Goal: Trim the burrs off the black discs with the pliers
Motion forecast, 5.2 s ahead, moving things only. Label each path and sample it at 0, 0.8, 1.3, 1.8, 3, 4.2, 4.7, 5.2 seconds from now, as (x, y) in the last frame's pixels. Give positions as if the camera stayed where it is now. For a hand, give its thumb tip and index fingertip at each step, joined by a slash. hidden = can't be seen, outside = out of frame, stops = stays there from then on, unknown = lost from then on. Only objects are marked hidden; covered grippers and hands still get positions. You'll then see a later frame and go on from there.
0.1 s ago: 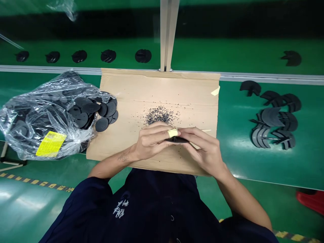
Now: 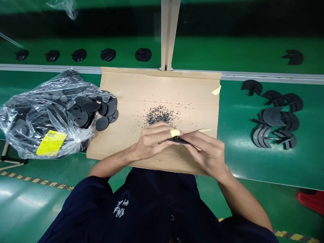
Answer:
cream-handled cutting pliers: (204, 131) (202, 136) (189, 141) (191, 144) (194, 147) (189, 144) (195, 136) (211, 141)
black oval disc assembly: (178, 140) (167, 133) (170, 138) (166, 143) (170, 140) (176, 146) (170, 129) (198, 64)
left hand: (180, 142)/(186, 134) (172, 135)/(172, 128) (175, 144)/(177, 133) (175, 149)/(178, 138) (171, 140)/(173, 133) (173, 146)/(181, 140) (172, 127)/(175, 123) (208, 64)/(207, 56)
right hand: (182, 142)/(175, 136) (199, 139)/(194, 127) (184, 147)/(182, 131) (186, 146)/(184, 138) (183, 149)/(183, 138) (194, 137)/(190, 139) (189, 138)/(193, 127) (214, 138)/(212, 129)

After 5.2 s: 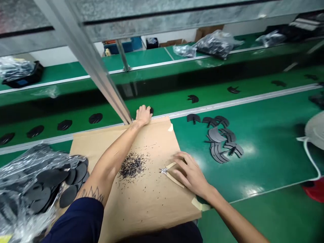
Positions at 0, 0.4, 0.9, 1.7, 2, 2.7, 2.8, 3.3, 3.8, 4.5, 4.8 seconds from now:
cream-handled cutting pliers: (171, 173) (167, 165) (167, 165) (167, 165) (167, 165) (167, 165) (167, 165) (167, 165) (161, 170) (149, 183) (148, 178)
black oval disc assembly: (150, 111) (137, 111) stops
black notched disc with stem: (193, 99) (190, 96) (178, 117) (148, 166) (147, 167) (148, 185) (150, 186) (151, 180) (137, 177) (143, 185) (140, 181)
small round black disc: hidden hidden (72, 169) (130, 166) (132, 169) (130, 190) (132, 190) (134, 183) (124, 179) (128, 187) (126, 184)
left hand: (154, 111)/(152, 107) (132, 153)/(137, 146) (70, 176)/(72, 170) (128, 179)/(128, 176) (129, 183)/(130, 179) (136, 198)/(134, 180) (134, 198)/(136, 182) (135, 190)/(138, 176) (130, 183)/(130, 173) (135, 193)/(135, 181) (135, 190)/(133, 177)
right hand: (174, 168)/(171, 160) (187, 92)/(188, 100) unknown

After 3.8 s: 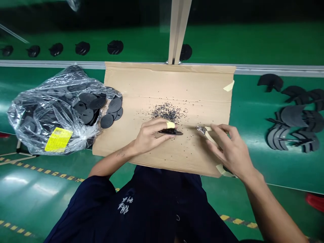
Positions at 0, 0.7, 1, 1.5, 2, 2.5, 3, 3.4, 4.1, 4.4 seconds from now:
cream-handled cutting pliers: (208, 135) (199, 144) (203, 139) (186, 154) (200, 140) (200, 142) (200, 142) (198, 143) (209, 132) (233, 138)
black notched disc with stem: (171, 132) (180, 141) (177, 137) (180, 137) (178, 141) (180, 146) (181, 147) (180, 148) (175, 122) (242, 56)
small round black disc: (171, 130) (183, 141) (180, 136) (182, 136) (177, 140) (178, 146) (178, 147) (178, 146) (172, 123) (244, 53)
left hand: (177, 136)/(178, 126) (183, 147)/(187, 137) (184, 144)/(185, 132) (176, 134)/(181, 132) (173, 140)/(179, 134) (173, 142)/(181, 135) (175, 143)/(180, 138) (174, 144)/(178, 141) (163, 112)/(172, 115) (216, 64)/(220, 61)
right hand: (207, 140)/(207, 125) (193, 147)/(193, 137) (187, 144)/(190, 133) (187, 146)/(184, 140) (196, 136)/(192, 129) (199, 133)/(195, 130) (198, 135)/(192, 131) (201, 135)/(191, 130) (200, 134)/(205, 123) (209, 137)/(211, 124)

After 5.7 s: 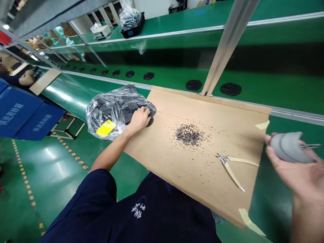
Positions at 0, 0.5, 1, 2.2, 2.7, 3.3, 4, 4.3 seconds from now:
black notched disc with stem: (293, 147) (213, 157) (204, 156) (203, 156) (205, 157) (201, 165) (201, 166) (202, 162)
small round black disc: (147, 113) (147, 115) (195, 144) (201, 147) (203, 149) (200, 153) (199, 153) (201, 151)
left hand: (149, 117)/(148, 114) (151, 117)/(152, 114) (201, 148)/(210, 138) (204, 150)/(206, 144) (203, 152)/(204, 145) (205, 164)/(212, 154) (205, 165)/(210, 154) (204, 160)/(210, 152)
right hand: (319, 134)/(285, 142) (210, 155)/(211, 148) (201, 153)/(200, 148) (200, 150)/(203, 156) (199, 152)/(200, 153) (202, 159)/(200, 155) (200, 159)/(200, 155) (199, 159)/(200, 152)

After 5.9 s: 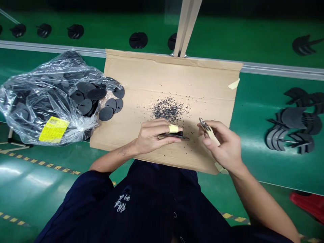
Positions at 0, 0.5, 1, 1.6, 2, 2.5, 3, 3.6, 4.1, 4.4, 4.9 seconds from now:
cream-handled cutting pliers: (210, 134) (177, 144) (201, 133) (200, 136) (197, 136) (203, 130) (206, 133) (218, 130) stops
black notched disc with stem: (174, 135) (183, 129) (177, 132) (178, 135) (178, 136) (177, 135) (186, 111) (221, 46) (201, 42) stops
black notched disc with stem: (304, 46) (304, 46) (304, 46) (304, 46) (304, 46) (304, 46) (304, 46) (304, 46) outside outside (265, 105)
small round black disc: (173, 134) (181, 128) (175, 130) (175, 133) (175, 134) (174, 134) (185, 111) (221, 45) (200, 41) stops
left hand: (184, 143)/(185, 131) (176, 127)/(179, 127) (173, 132)/(181, 126) (173, 134)/(185, 127) (173, 136)/(185, 128) (173, 135)/(179, 129) (183, 106)/(184, 111) (217, 53)/(223, 48) (131, 132)/(136, 129) (121, 99)/(119, 96) (117, 94)/(116, 92)
right hand: (193, 138)/(194, 126) (183, 137)/(176, 136) (197, 130)/(194, 123) (197, 131)/(192, 125) (195, 131)/(193, 126) (196, 129)/(196, 125) (196, 134)/(201, 120) (254, 97)/(251, 91) outside/(302, 29) unknown

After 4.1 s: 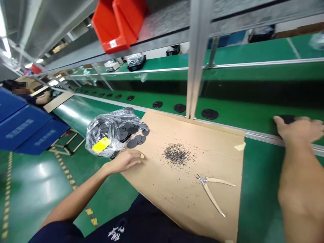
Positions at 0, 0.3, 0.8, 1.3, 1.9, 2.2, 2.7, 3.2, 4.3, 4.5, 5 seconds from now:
cream-handled cutting pliers: (211, 187) (211, 187) (211, 187) (211, 187) (211, 187) (211, 187) (211, 187) (211, 187) (204, 179) (198, 181) (193, 183)
black notched disc with stem: (287, 120) (261, 128) (188, 150) (167, 154) (169, 157) (169, 154) (163, 156) (164, 158) stops
small round black disc: (145, 132) (145, 132) (141, 131) (171, 158) (173, 164) (176, 163) (173, 166) (174, 170) (173, 165) (171, 164) (170, 167)
left hand: (140, 161)/(144, 161) (142, 137)/(142, 134) (141, 133)/(141, 132) (174, 157)/(177, 154) (177, 164)/(183, 158) (180, 164)/(180, 156) (179, 179)/(183, 165) (181, 180)/(185, 170) (180, 172)/(182, 166) (177, 174)/(179, 166) (175, 178)/(178, 170)

